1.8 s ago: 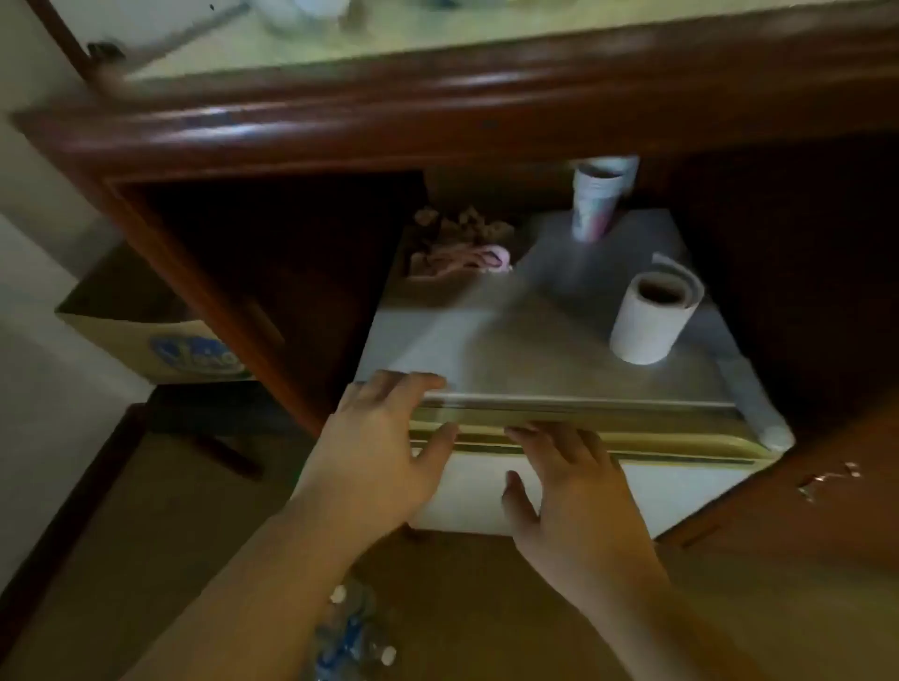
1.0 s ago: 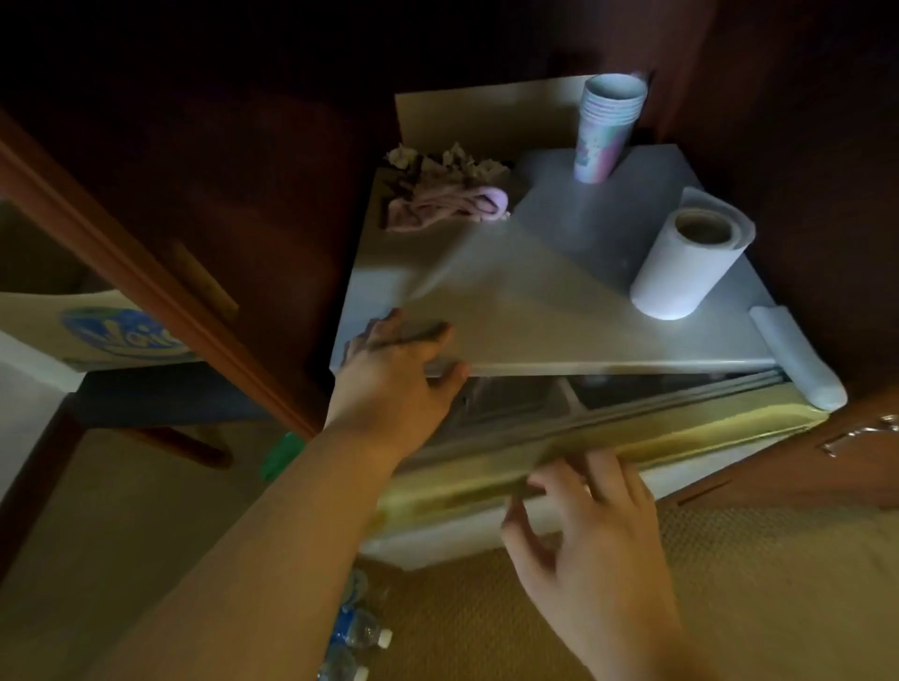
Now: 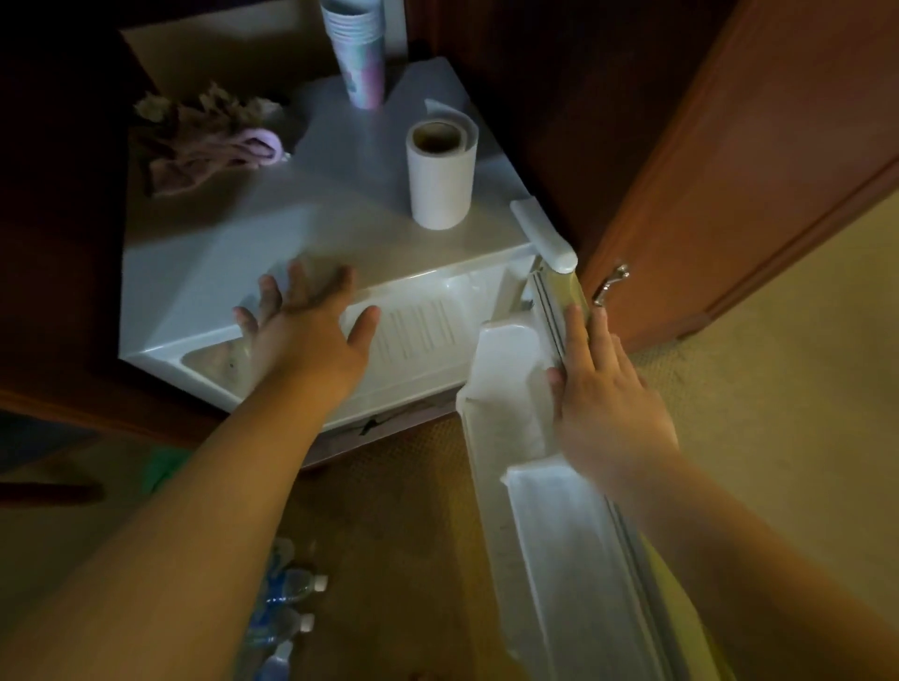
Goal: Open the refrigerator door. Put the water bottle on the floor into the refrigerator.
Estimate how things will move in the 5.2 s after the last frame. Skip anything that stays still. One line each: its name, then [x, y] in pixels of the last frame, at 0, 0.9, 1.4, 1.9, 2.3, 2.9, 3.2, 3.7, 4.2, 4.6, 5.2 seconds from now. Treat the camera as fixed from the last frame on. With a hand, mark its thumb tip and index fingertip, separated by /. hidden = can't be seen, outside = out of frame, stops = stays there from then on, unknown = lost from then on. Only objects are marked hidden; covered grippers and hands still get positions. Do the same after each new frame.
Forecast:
white mini refrigerator door: [576, 513] [726, 429] [507, 442] stops
water bottle with wide dark blue label: [275, 664] [275, 664] [275, 664] [275, 664] [275, 664] outside outside [294, 457] [345, 351] [339, 349] [352, 334]
water bottle with blue-green label: [281, 553] [281, 553] [281, 553] [281, 553] [281, 553] [266, 562] [254, 552] [357, 398] [418, 306] [422, 289] [439, 273]
left hand: [369, 305]/[346, 261] [370, 297]/[345, 277] [364, 369]/[307, 313] outside outside outside/[253, 668] [217, 680]/outside [308, 473]/[273, 449] [371, 367]/[346, 356] [364, 368]/[336, 352] [371, 354]/[349, 342]
right hand: [557, 364]/[583, 302] [588, 362]/[625, 288] [553, 397]/[572, 311] [232, 671]/[195, 602] outside/[178, 645] [247, 576]/[227, 576] [231, 564]/[220, 557] [335, 403]/[328, 382] [416, 299]/[421, 285] [421, 283]/[430, 272] [428, 257]/[450, 254]

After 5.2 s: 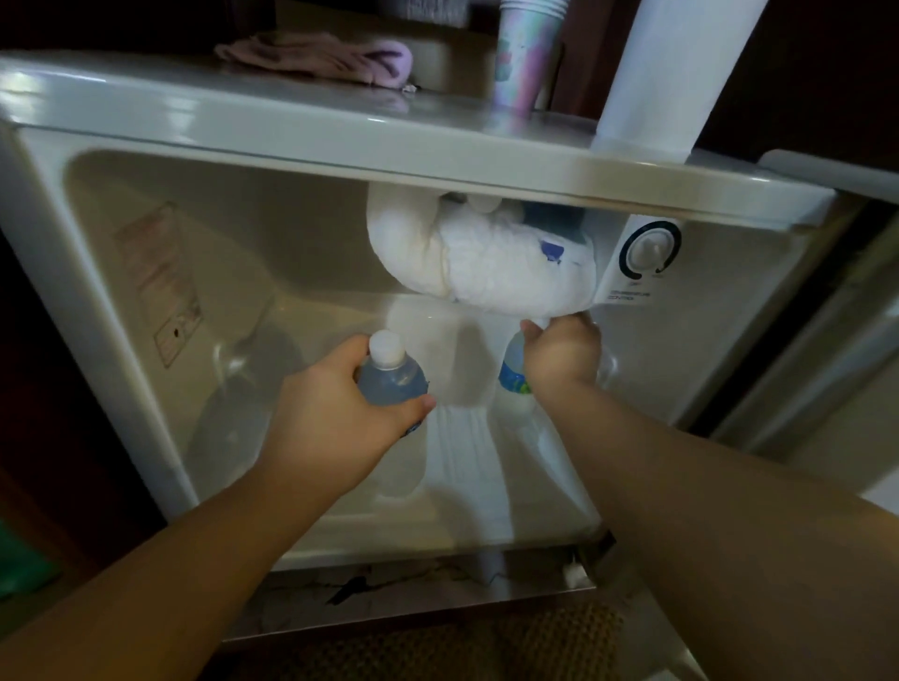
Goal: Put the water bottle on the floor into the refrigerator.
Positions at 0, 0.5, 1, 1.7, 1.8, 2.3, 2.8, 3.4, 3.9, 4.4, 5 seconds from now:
water bottle with wide dark blue label: [392, 386] [456, 361] [488, 355] stops
water bottle with blue label: hidden hidden hidden hidden hidden hidden hidden outside [268, 480] [313, 427] [362, 391]
water bottle with blue-green label: outside outside outside outside outside outside outside [171, 615] [398, 405] [411, 380] [432, 378]
left hand: [429, 399]/[398, 366] [486, 373]/[459, 338] [512, 362]/[489, 324] [88, 551]/[116, 532] outside unknown
right hand: [531, 312]/[557, 322] [509, 421]/[536, 397] [470, 483]/[490, 435] [213, 628]/[185, 599] outside outside outside [175, 578]/[174, 513] [408, 345]/[422, 325] [424, 327]/[433, 321] [447, 348]/[449, 327]

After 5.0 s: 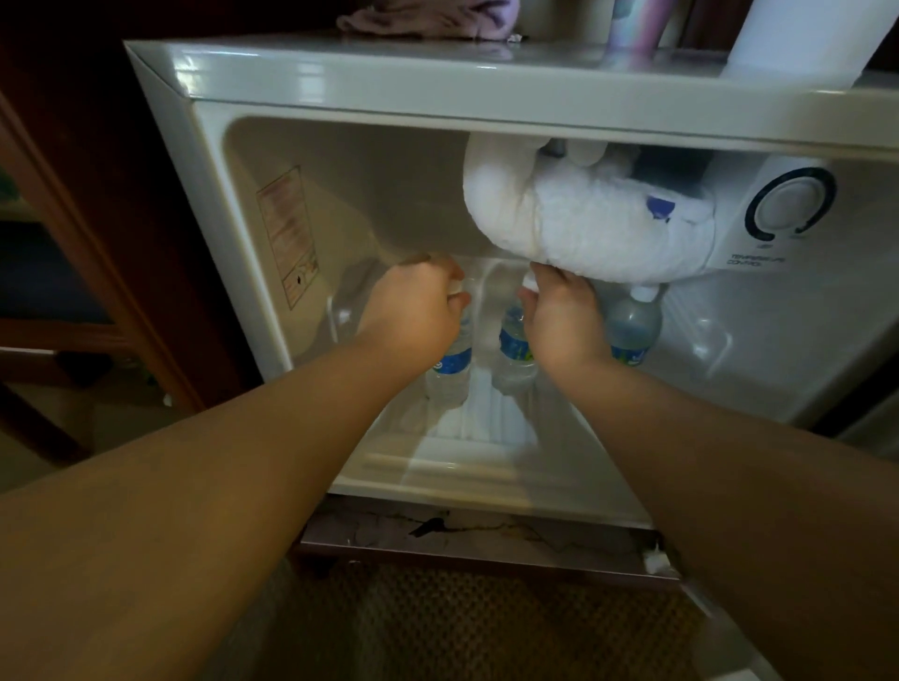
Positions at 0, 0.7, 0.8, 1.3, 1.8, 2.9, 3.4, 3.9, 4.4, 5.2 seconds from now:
water bottle with blue label: [451, 351] [478, 341] [477, 341] [474, 320] stops
water bottle with blue-green label: outside outside outside outside outside outside [351, 439] [400, 345] [424, 337] [431, 332]
water bottle with blue-green label: outside outside outside outside outside outside [194, 651] [253, 527] [301, 442] [391, 352]
left hand: [461, 286]/[454, 269] [499, 273]/[494, 264] [496, 273]/[487, 257] [357, 415]/[393, 381] outside outside [148, 602]/[135, 613] [210, 471]/[221, 458] [295, 358]/[283, 343] [385, 288]/[386, 269]
right hand: [536, 314]/[541, 292] [541, 393]/[548, 369] [538, 392]/[545, 368] [388, 420]/[384, 407] outside outside/[131, 671] [331, 379]/[326, 354] [388, 283]/[398, 274] [416, 278]/[424, 271] [465, 335]/[453, 322]

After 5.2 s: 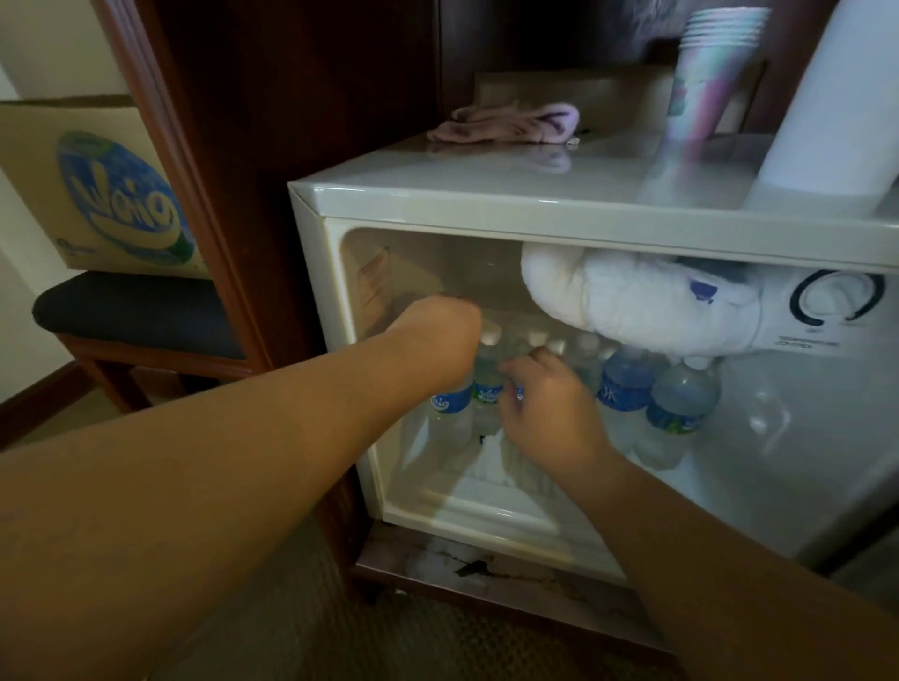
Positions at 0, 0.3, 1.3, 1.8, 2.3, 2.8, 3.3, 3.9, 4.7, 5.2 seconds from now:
water bottle with blue-green label: [449, 399] [447, 387] [443, 378] stops
water bottle with blue-green label: [48, 674] [48, 674] [48, 674] [48, 674] outside [212, 644] [596, 479] [688, 450] [708, 425] [730, 420]
water bottle with blue-green label: outside outside outside outside [18, 666] [150, 645] [433, 493] [600, 460] [640, 446] [647, 431]
left hand: [448, 346]/[451, 329] [454, 351]/[449, 323] [94, 568]/[84, 569] outside outside/[15, 595] [131, 604]/[137, 590] [429, 451]/[443, 413] [622, 413]/[623, 383] [669, 399]/[663, 360] [569, 405]/[556, 358]
right hand: [516, 390]/[506, 377] [519, 427]/[516, 396] [229, 604]/[215, 589] outside/[15, 635] [8, 675]/[21, 643] [220, 603]/[229, 564] [607, 425]/[621, 405] [714, 419]/[721, 405] [704, 437]/[745, 395] [649, 454]/[676, 391]

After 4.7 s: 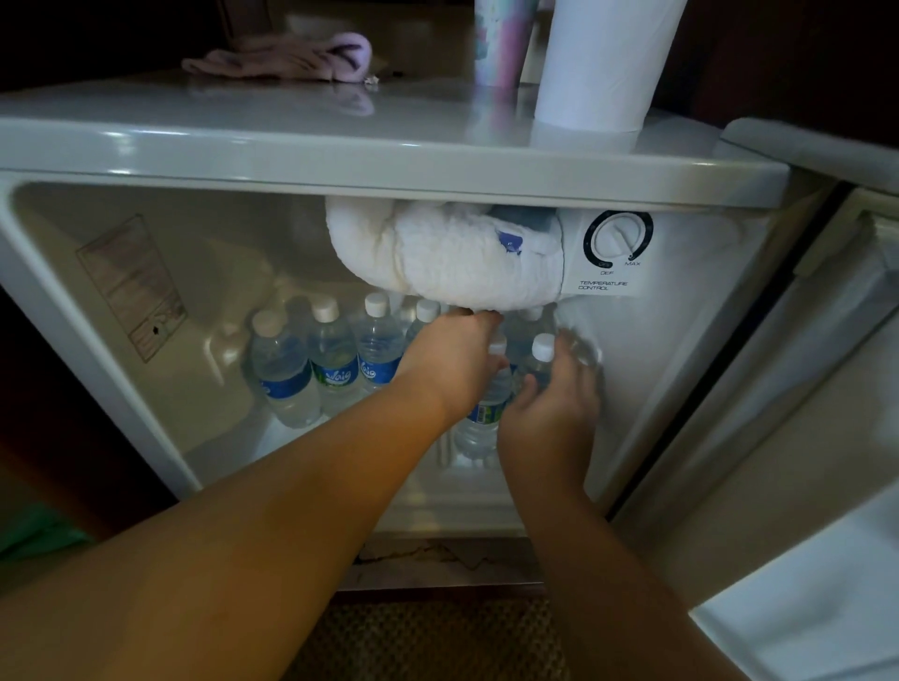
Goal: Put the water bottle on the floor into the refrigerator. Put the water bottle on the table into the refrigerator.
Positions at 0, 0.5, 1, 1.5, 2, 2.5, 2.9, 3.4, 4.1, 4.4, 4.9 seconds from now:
water bottle with blue-green label: [485, 403] [488, 368] stops
water bottle with blue-green label: hidden hidden hidden hidden hidden hidden hidden hidden hidden [272, 561] [336, 435]
water bottle with blue-green label: hidden hidden hidden hidden hidden hidden hidden hidden hidden [439, 502] [412, 405]
left hand: [503, 353]/[497, 316] [379, 381]/[364, 330] unknown
right hand: [534, 385]/[564, 339] [470, 416]/[489, 348] unknown

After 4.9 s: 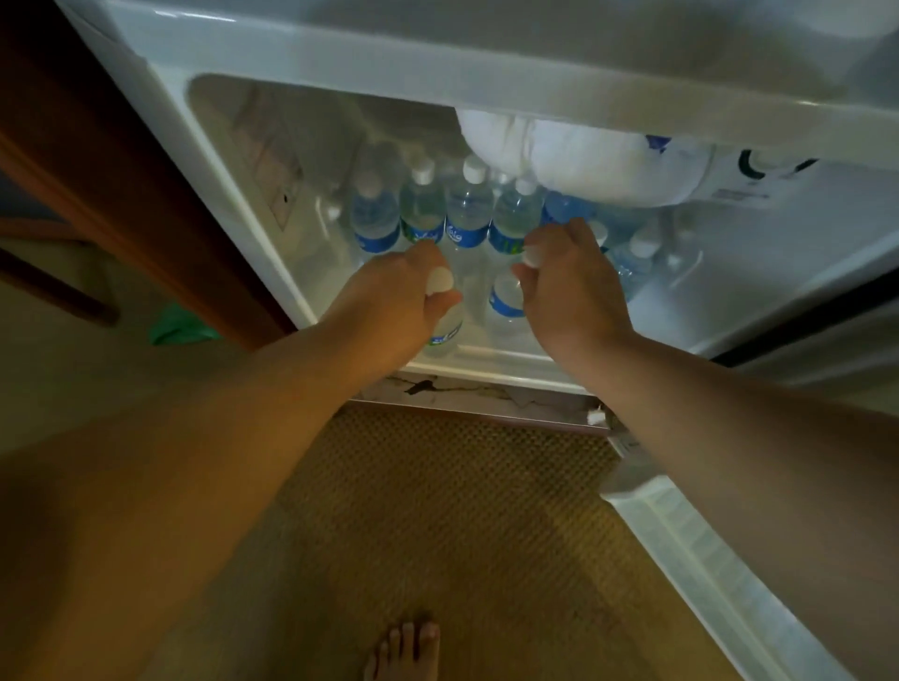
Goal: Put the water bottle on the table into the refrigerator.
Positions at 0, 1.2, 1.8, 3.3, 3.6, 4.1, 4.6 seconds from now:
water bottle with blue-green label: [442, 312] [466, 253] [463, 241] stops
water bottle with blue-green label: [510, 292] [521, 254] stops
left hand: [459, 288]/[441, 275] [481, 239]/[448, 207] unknown
right hand: [528, 265]/[533, 254] [540, 319]/[546, 257] unknown

